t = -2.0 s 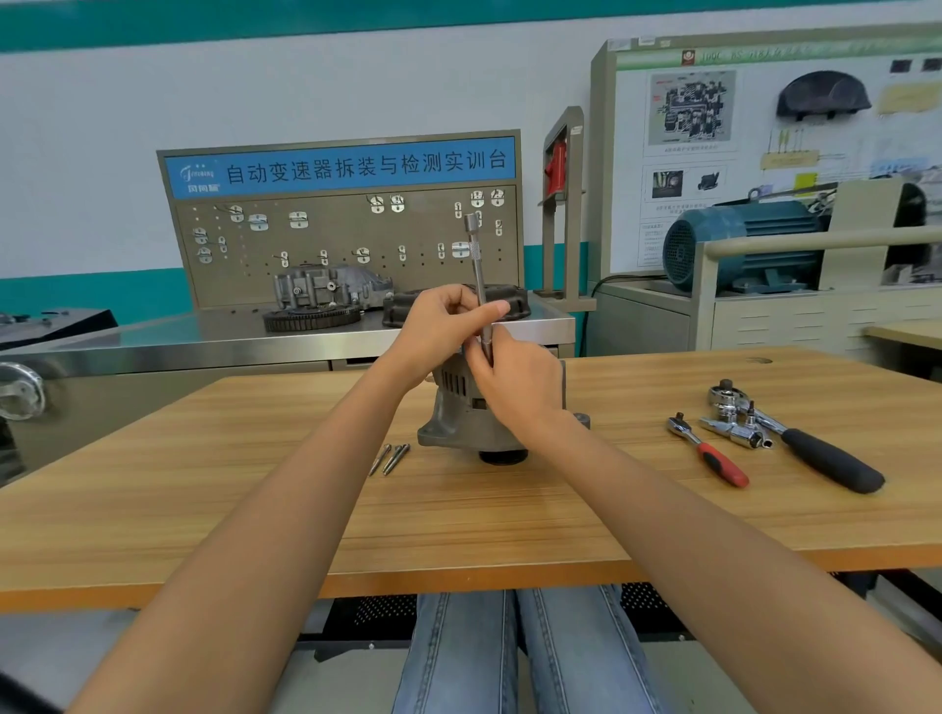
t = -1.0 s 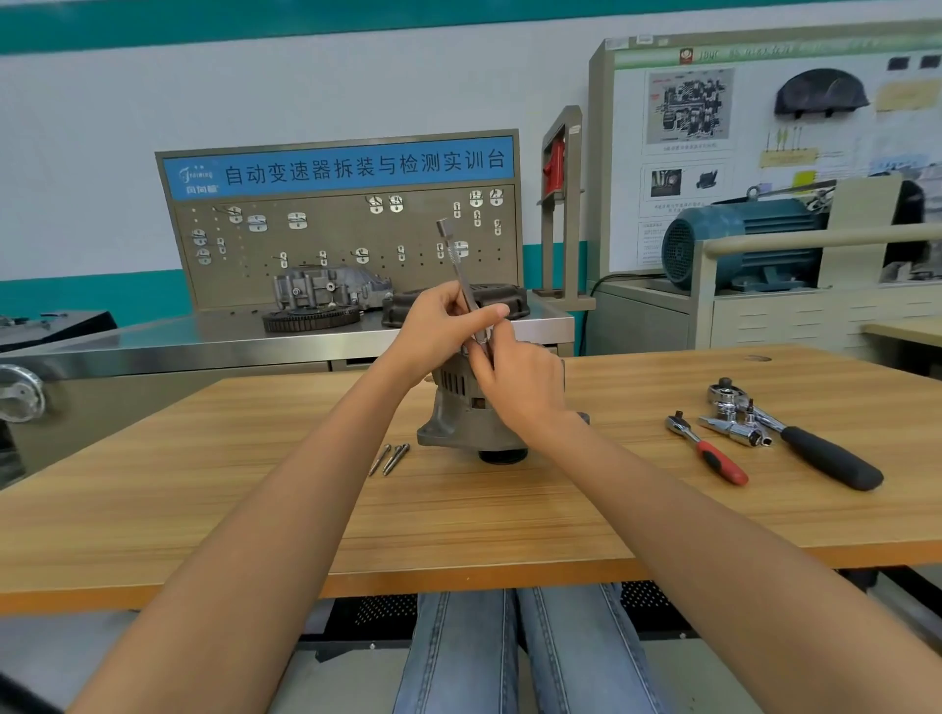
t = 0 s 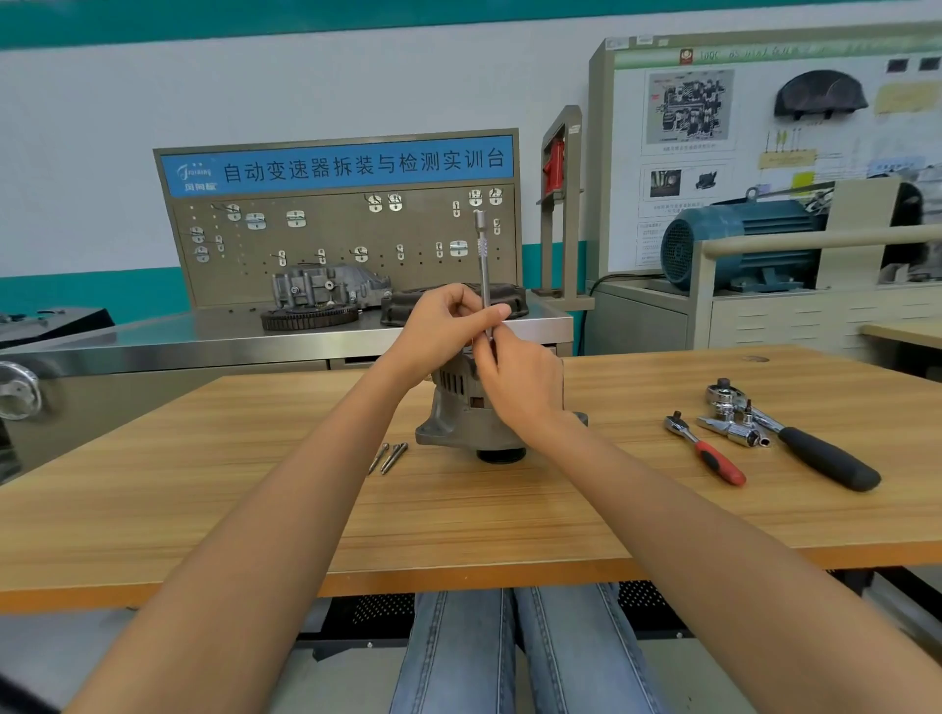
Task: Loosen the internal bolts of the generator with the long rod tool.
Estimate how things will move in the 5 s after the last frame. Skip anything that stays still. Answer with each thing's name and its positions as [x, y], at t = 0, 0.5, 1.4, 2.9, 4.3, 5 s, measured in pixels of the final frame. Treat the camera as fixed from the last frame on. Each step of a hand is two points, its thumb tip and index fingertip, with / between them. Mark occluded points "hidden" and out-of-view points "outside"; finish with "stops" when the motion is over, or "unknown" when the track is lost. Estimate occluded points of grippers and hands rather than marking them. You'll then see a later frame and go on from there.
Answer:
left hand: [504, 307]/[487, 317] [496, 307]/[496, 319] [496, 305]/[492, 315] [494, 288]/[498, 306] [496, 298]/[488, 310] [495, 297]/[498, 310]
right hand: [477, 326]/[484, 335] [482, 323]/[484, 348] [478, 330]/[487, 348] [467, 338]/[478, 356] [473, 323]/[486, 332] [470, 324]/[482, 338]

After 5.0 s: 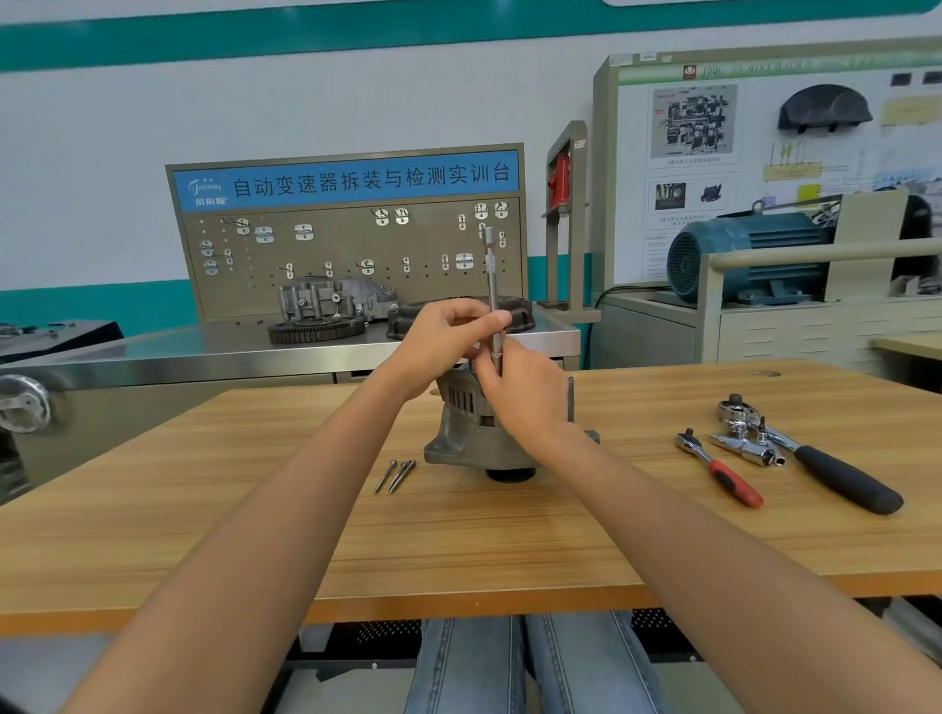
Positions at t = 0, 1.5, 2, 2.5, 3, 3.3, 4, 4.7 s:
left hand: [505, 315]/[509, 328] [502, 312]/[505, 316] [495, 309]/[517, 307] [510, 317]/[496, 326] [504, 311]/[514, 318] [509, 314]/[492, 325] stops

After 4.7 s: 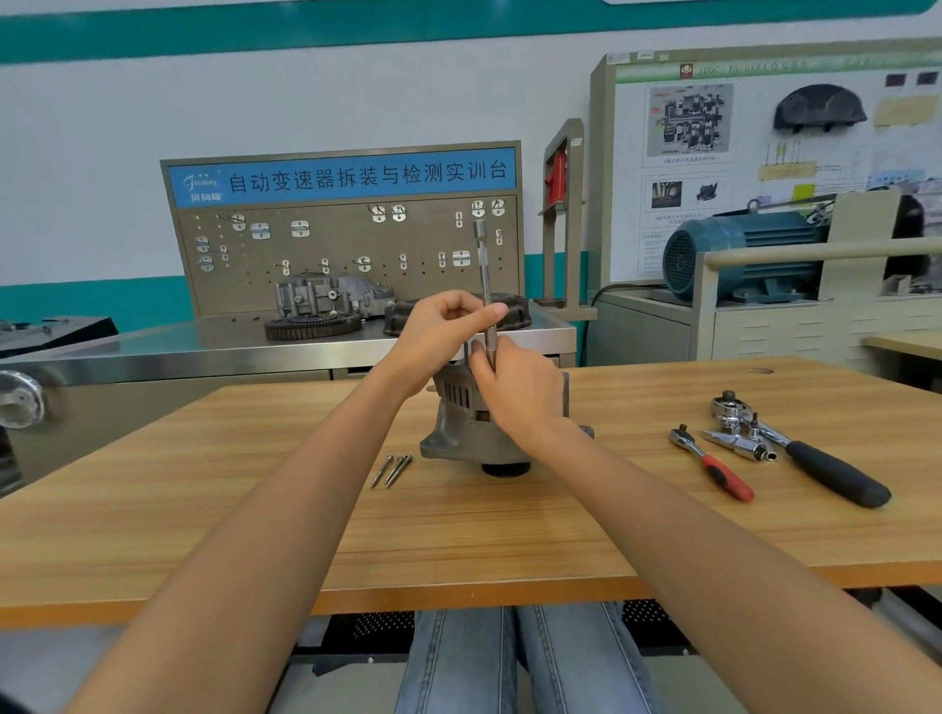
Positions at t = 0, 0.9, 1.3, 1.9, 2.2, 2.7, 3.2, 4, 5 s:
left hand: [502, 308]/[491, 321] [506, 311]/[480, 326] [495, 310]/[514, 307] [503, 310]/[492, 319] [497, 310]/[511, 314] [501, 304]/[507, 312] [505, 310]/[495, 323] [497, 314]/[502, 322] [505, 314]/[492, 324]

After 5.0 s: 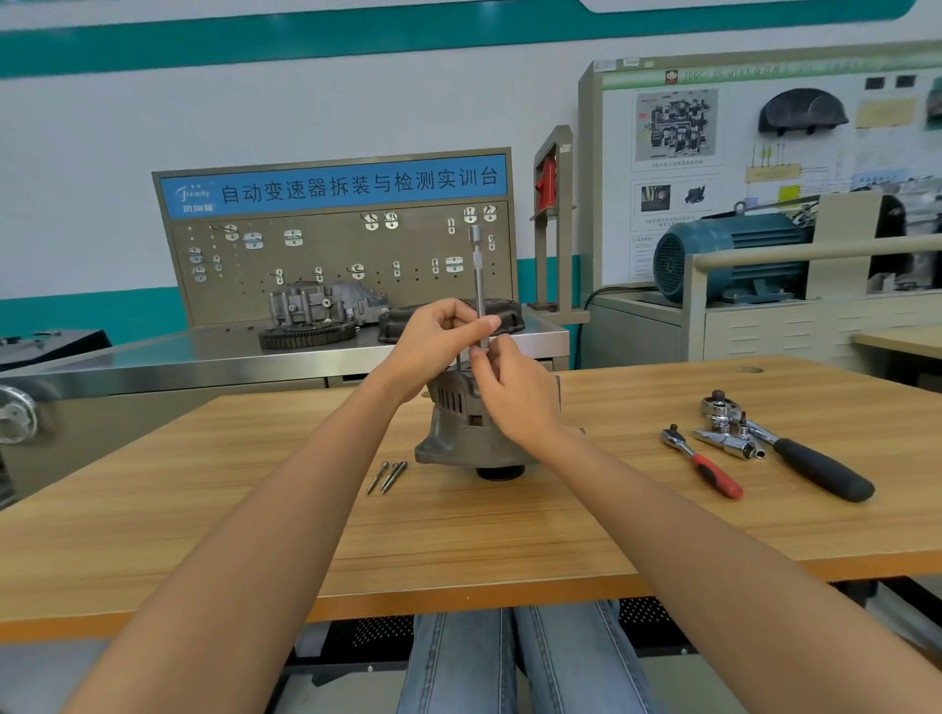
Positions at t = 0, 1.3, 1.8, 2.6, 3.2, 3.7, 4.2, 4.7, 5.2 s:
left hand: [495, 319]/[482, 329] [492, 318]/[491, 324] [489, 314]/[499, 316] [482, 314]/[502, 317] [487, 309]/[502, 316] [496, 317]/[472, 331] [495, 321]/[492, 328] [493, 320]/[498, 336] [503, 328]/[481, 342]

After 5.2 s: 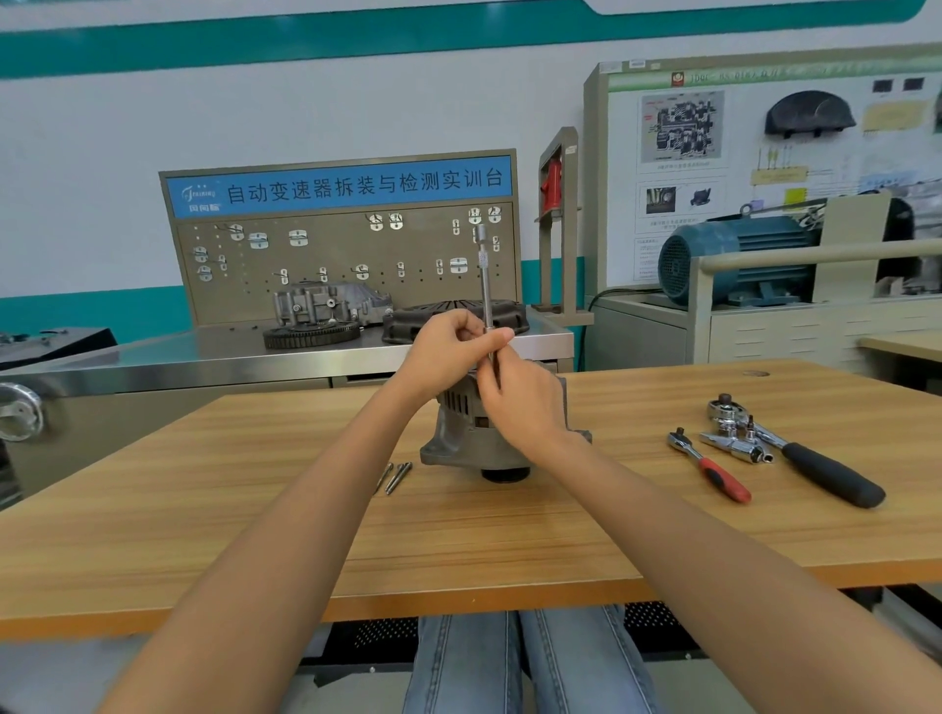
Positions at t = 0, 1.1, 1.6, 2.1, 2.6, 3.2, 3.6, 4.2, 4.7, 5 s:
left hand: [510, 330]/[488, 344] [500, 345]/[500, 354] [500, 346]/[506, 347] [502, 342]/[488, 353] [504, 341]/[489, 351] [497, 337]/[499, 343] [489, 326]/[504, 320] [495, 325]/[495, 327] [493, 329]/[507, 318] [499, 333]/[491, 325]
right hand: [481, 350]/[484, 355] [480, 352]/[487, 361] [484, 356]/[487, 362] [478, 358]/[486, 365] [476, 359]/[486, 364] [476, 362]/[489, 370] [480, 360]/[489, 374] [477, 351]/[488, 366] [483, 351]/[487, 364] [478, 353]/[484, 372]

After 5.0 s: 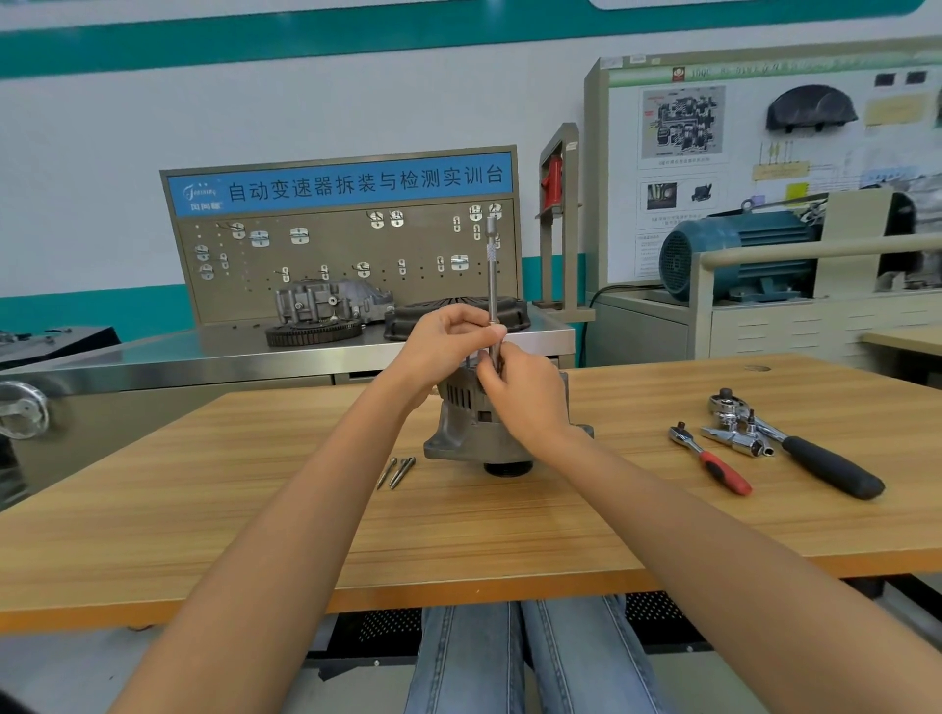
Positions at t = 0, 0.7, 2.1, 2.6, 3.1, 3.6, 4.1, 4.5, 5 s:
left hand: [502, 328]/[493, 321] [504, 331]/[497, 325] [495, 304]/[499, 297] [504, 300]/[511, 300] [494, 313]/[506, 306] [508, 312]/[493, 320] [498, 314]/[504, 314] [506, 314]/[495, 319] [507, 331]/[508, 325]

